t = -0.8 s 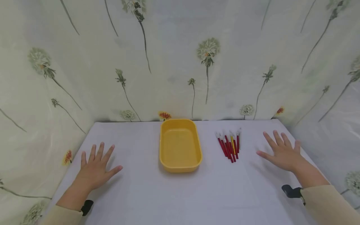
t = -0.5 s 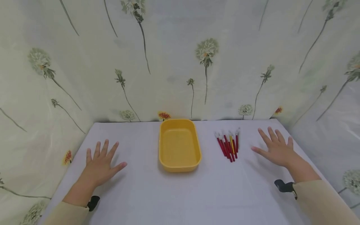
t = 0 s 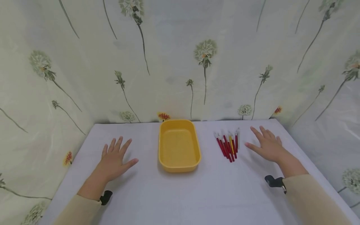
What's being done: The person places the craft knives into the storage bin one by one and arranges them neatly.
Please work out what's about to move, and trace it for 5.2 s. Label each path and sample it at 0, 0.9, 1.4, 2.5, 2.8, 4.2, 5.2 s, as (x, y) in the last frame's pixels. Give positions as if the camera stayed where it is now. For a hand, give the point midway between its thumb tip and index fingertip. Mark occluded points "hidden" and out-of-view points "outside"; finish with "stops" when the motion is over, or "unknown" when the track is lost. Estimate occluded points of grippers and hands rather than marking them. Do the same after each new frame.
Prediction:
silver craft knife: (238, 138) (238, 138) (238, 138) (240, 139) (241, 139) (237, 137) (200, 135)
left hand: (143, 148) (159, 144) (166, 145) (171, 150) stops
right hand: (253, 135) (246, 131) (244, 131) (243, 136) (244, 137) (241, 133) (205, 131)

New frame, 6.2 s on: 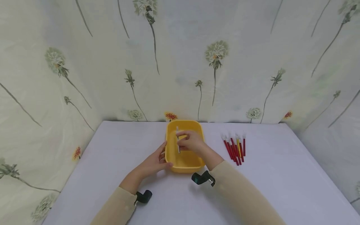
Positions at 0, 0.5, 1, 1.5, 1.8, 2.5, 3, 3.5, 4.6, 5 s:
silver craft knife: (178, 141) (175, 143) (174, 147) stops
right hand: (184, 138) (180, 141) (180, 143) (181, 144) (182, 142) (190, 134) (202, 131) (223, 130) (250, 135) (249, 138)

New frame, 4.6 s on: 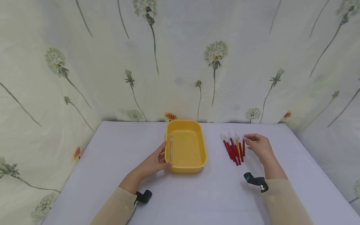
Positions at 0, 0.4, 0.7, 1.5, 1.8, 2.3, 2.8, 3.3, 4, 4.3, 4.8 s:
red craft knife: (244, 146) (244, 146) (244, 146) (245, 147) (246, 146) (245, 144) (240, 141) (229, 137) (207, 138) (196, 138) (183, 138)
right hand: (249, 135) (249, 138) (248, 140) (248, 142) (249, 142) (249, 139) (243, 136) (233, 134) (211, 133) (201, 134) (189, 135)

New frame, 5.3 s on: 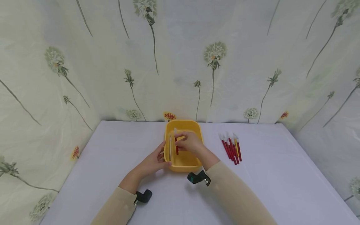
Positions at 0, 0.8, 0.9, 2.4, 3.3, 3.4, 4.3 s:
red craft knife: (177, 142) (176, 145) (176, 146) (174, 148) stops
right hand: (182, 139) (180, 142) (180, 142) (180, 145) (185, 138) (187, 136) (214, 132)

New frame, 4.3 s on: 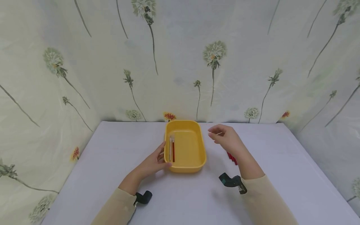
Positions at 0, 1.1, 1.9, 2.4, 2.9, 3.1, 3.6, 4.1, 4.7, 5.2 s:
red craft knife: (240, 151) (240, 151) (240, 151) (241, 151) (242, 151) (242, 150) (244, 148) (241, 145) (228, 142) (212, 141)
right hand: (214, 132) (241, 140) (243, 145) (243, 146) (245, 146) (246, 145) (247, 143) (245, 138) (232, 135) (216, 135)

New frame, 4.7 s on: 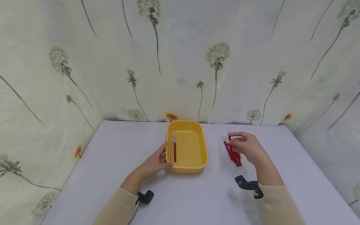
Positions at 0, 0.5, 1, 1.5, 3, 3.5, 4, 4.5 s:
red craft knife: (230, 143) (214, 142) (199, 141) (188, 142) (180, 148) (180, 149) (177, 150) (176, 150)
right hand: (234, 136) (218, 136) (204, 136) (193, 138) (185, 144) stops

